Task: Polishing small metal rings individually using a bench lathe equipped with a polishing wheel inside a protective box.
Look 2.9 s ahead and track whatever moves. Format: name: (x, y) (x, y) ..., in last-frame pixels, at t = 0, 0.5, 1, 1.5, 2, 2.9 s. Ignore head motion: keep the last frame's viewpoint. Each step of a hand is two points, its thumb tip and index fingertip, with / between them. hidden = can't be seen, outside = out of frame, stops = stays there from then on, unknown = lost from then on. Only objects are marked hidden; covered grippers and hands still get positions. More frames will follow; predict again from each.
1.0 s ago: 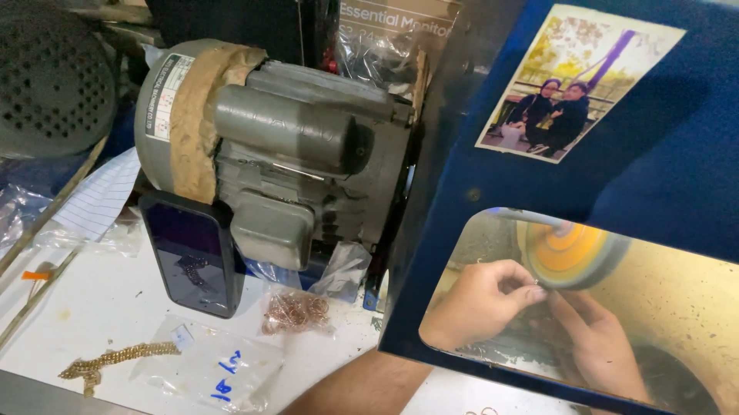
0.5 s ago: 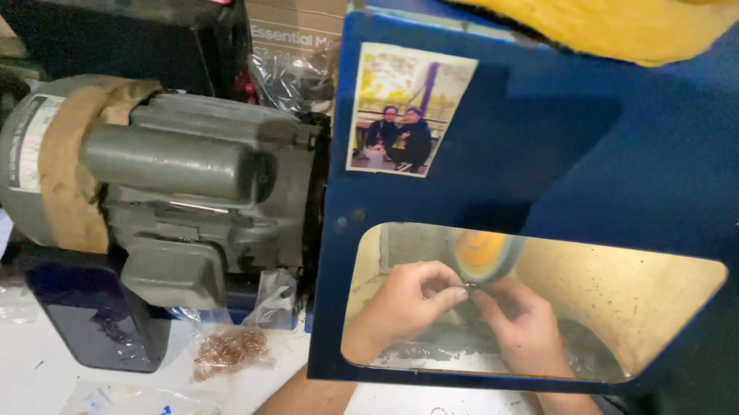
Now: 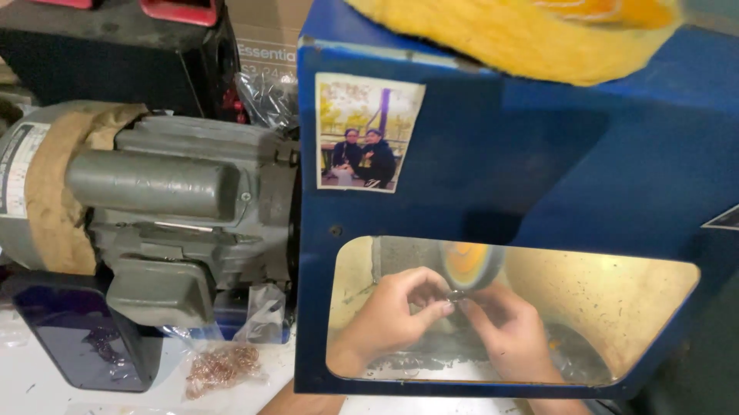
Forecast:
small metal ring: (455, 297) (451, 285) (451, 292) (446, 294) (444, 286) (449, 293)
left hand: (452, 304)/(450, 299) (454, 295)/(455, 293) (451, 292)/(448, 297) (441, 295)/(442, 282) (442, 289)/(418, 281) (448, 300)/(450, 298)
right hand: (464, 304)/(457, 298) (458, 292)/(446, 291) (456, 295)/(443, 292) (452, 301)/(447, 298) (452, 291)/(440, 293) (452, 302)/(444, 293)

